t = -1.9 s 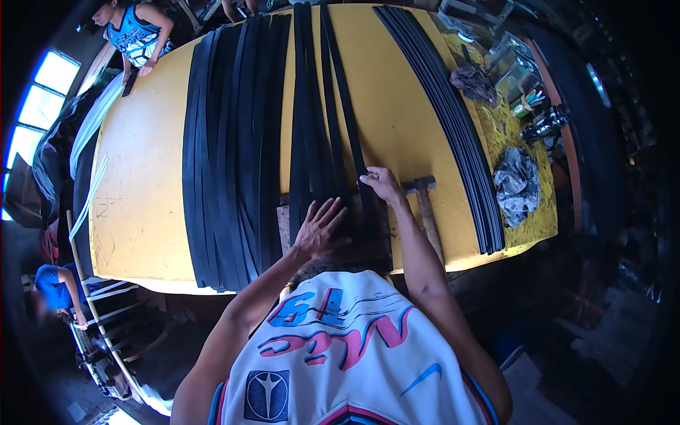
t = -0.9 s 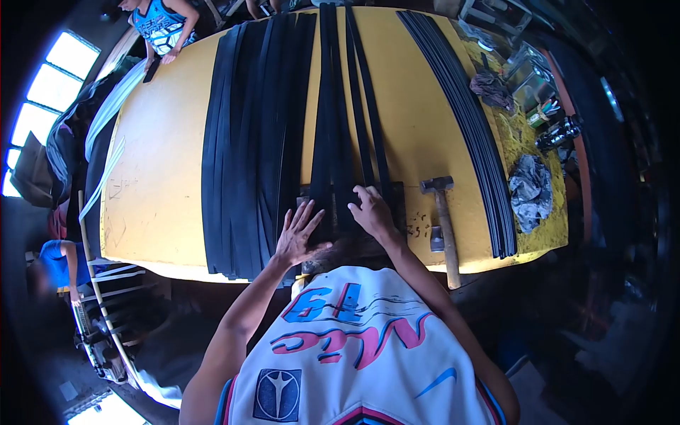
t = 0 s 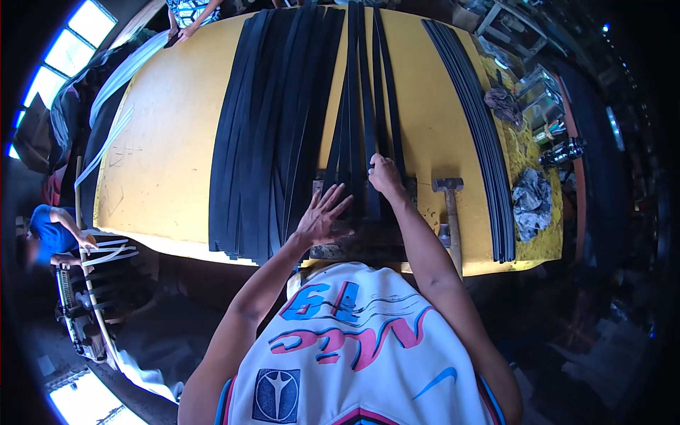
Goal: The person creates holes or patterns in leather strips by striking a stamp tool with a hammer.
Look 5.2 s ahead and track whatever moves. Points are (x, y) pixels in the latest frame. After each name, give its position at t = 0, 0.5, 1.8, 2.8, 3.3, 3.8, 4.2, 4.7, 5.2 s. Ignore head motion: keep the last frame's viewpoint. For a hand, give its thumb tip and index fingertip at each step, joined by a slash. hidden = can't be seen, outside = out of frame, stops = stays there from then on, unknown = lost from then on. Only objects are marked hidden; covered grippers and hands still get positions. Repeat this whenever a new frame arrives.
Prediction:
metal stamp tool: (443, 236) (443, 236) (443, 236) hidden hidden (443, 227) (418, 225) (364, 246) (328, 239)
left hand: (353, 233)/(352, 196) (342, 229)/(333, 195) (333, 228)/(332, 203) (330, 225)/(330, 205) (375, 229)/(371, 206) (384, 230)/(380, 203) (421, 242)/(421, 228) (368, 240)/(376, 240) (321, 234)/(328, 230)
right hand: (371, 170)/(372, 163) (371, 175)/(375, 167) (370, 184)/(380, 175) (437, 227)/(443, 218) (439, 232)/(440, 220) (439, 227)/(441, 217) (420, 228)/(421, 214) (446, 221)/(462, 207) (449, 221)/(453, 225)

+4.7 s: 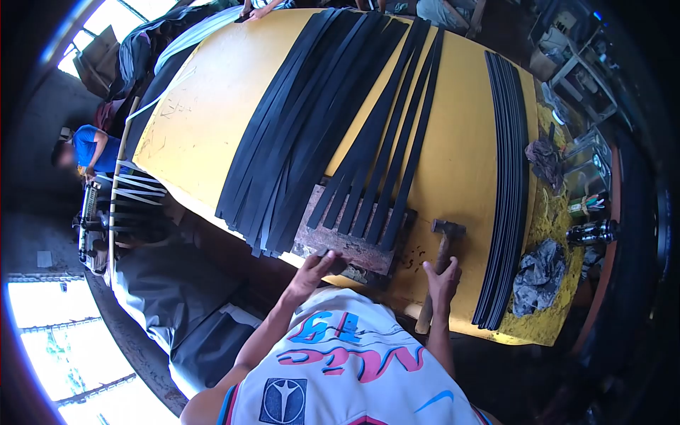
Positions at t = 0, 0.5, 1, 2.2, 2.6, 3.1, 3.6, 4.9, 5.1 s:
wooden-handled hammer: (441, 257) (443, 259) (343, 275) (330, 262) (329, 261) (308, 256) (302, 255) (341, 271) (341, 270)
metal stamp tool: (328, 258) (296, 241) (295, 206) (305, 213) (306, 215) (298, 220) (293, 222) (305, 216) (305, 216)
left hand: (332, 255)/(344, 257) (292, 233)/(302, 233) (307, 208)/(310, 208) (313, 223)/(318, 218) (313, 225)/(318, 221) (304, 233)/(312, 222) (300, 238)/(311, 225) (312, 227)/(318, 222) (311, 227)/(318, 222)
right hand: (430, 264)/(454, 256) (434, 266)/(438, 271) (332, 283)/(333, 294) (321, 271)/(321, 287) (319, 272)/(321, 287) (292, 271)/(306, 278) (289, 267)/(299, 279) (326, 283)/(337, 292) (326, 283)/(338, 292)

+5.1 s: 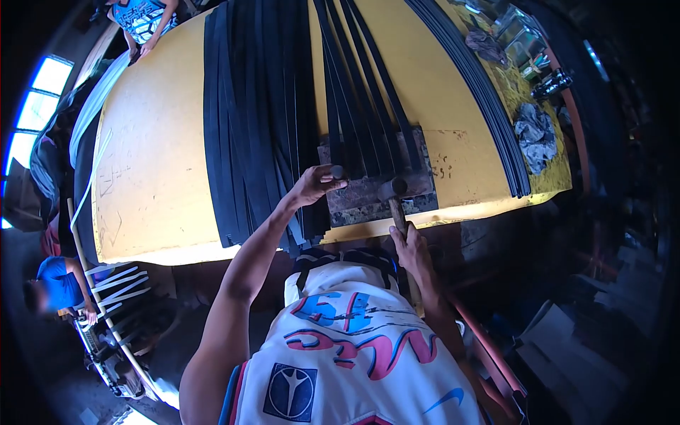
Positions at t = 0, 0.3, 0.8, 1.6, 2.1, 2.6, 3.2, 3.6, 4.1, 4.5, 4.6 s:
wooden-handled hammer: (396, 209) (396, 210) (395, 210) (396, 211) (396, 209) (396, 211) (392, 213) (381, 211) (351, 207) (377, 207) (351, 208)
left hand: (344, 185)/(346, 178) (341, 188)/(345, 180) (344, 189)/(346, 180) (343, 185)/(346, 178) (344, 185)/(345, 179) (342, 188)/(346, 179) (343, 189)/(345, 179) (341, 190)/(344, 181) (339, 194)/(340, 180) stops
right hand: (393, 229)/(404, 234) (390, 234)/(403, 234) (390, 232)/(402, 235) (390, 233)/(402, 234) (390, 235)/(404, 234) (392, 234)/(404, 234) (389, 233)/(401, 241) (377, 234)/(391, 237) (350, 227)/(367, 226) stops

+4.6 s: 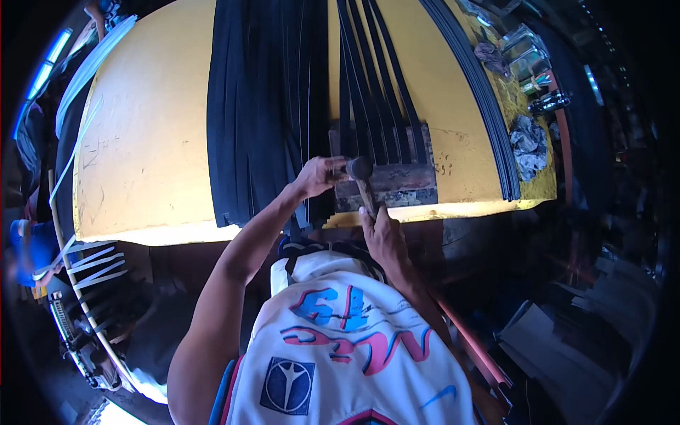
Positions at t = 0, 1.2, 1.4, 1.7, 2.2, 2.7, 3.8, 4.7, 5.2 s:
wooden-handled hammer: (365, 193) (411, 198) (411, 197) (410, 199) (411, 199) (535, 166) (418, 193) (432, 176) (421, 186)
metal stamp tool: (347, 170) (367, 148) (367, 149) (369, 150) (369, 151) (369, 160) (366, 150) (368, 159) (370, 172)
left hand: (347, 183)/(350, 167) (377, 158)/(371, 152) (376, 159)/(370, 154) (376, 160)/(373, 154) (375, 161)/(373, 154) (371, 173)/(372, 158) (373, 160)/(368, 154) (372, 170)/(372, 157) (379, 173)/(374, 164)
right hand: (364, 213)/(374, 213) (410, 221)/(416, 222) (411, 221)/(418, 221) (411, 228)/(410, 216) (410, 227)/(411, 217) (503, 189)/(480, 187) (419, 209)/(425, 214) (433, 200)/(435, 202) (422, 204)/(423, 213)

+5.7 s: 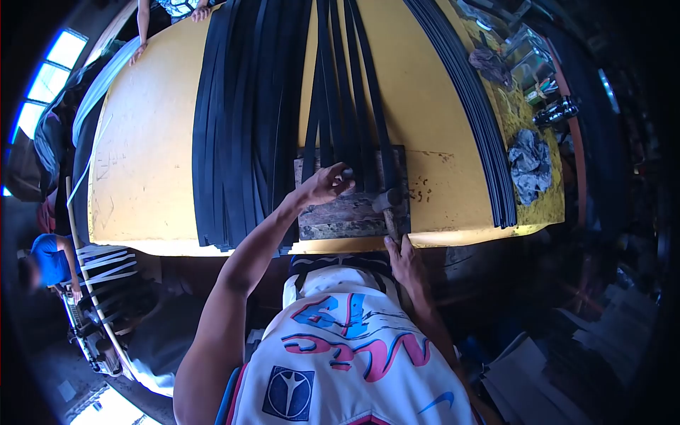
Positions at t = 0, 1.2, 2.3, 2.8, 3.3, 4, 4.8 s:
wooden-handled hammer: (390, 221) (391, 221) (388, 224) (523, 334) (385, 224) (395, 228) (394, 227)
metal stamp tool: (347, 176) (342, 180) (343, 187) (341, 189) (347, 210) (357, 175) (357, 176)
left hand: (354, 183)/(349, 178) (347, 191)/(348, 182) (344, 197)/(349, 184) (344, 202)/(346, 186) (351, 221)/(354, 214) (364, 184)/(361, 178) (363, 187)/(361, 179)
right hand: (389, 238)/(399, 243) (391, 238)/(401, 243) (388, 241)/(401, 241) (421, 300)/(407, 251) (380, 244)/(392, 247) (393, 246)/(403, 249) (392, 251)/(400, 245)

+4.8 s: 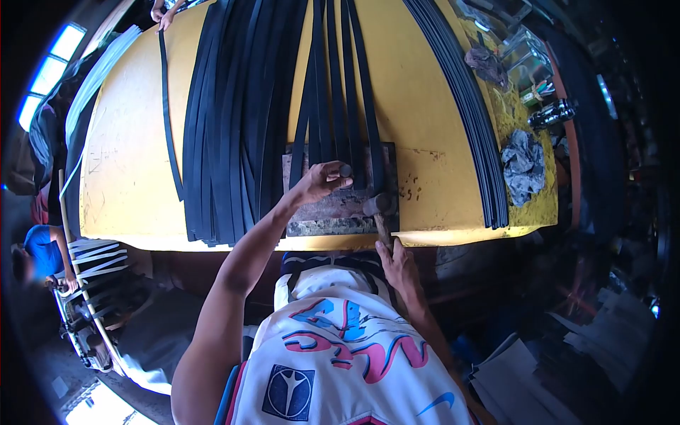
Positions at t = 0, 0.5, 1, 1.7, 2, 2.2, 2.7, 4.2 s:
wooden-handled hammer: (381, 225) (513, 257) (387, 226) (394, 225) (394, 225) (394, 225) (398, 220) (401, 229)
metal stamp tool: (345, 172) (346, 183) (350, 191) (362, 173) (361, 173) (361, 173) (362, 180) (382, 173)
left hand: (351, 183)/(350, 176) (348, 195)/(350, 179) (354, 200)/(354, 192) (369, 182)/(366, 174) (368, 183)/(365, 175) (367, 183)/(365, 176) (365, 190)/(366, 179) (388, 181)/(384, 175)
right hand: (379, 250)/(387, 243) (436, 268)/(432, 238) (381, 246)/(392, 251) (392, 244)/(403, 249) (392, 245)/(403, 248) (392, 245)/(403, 246) (394, 238)/(401, 241) (398, 256)/(404, 247)

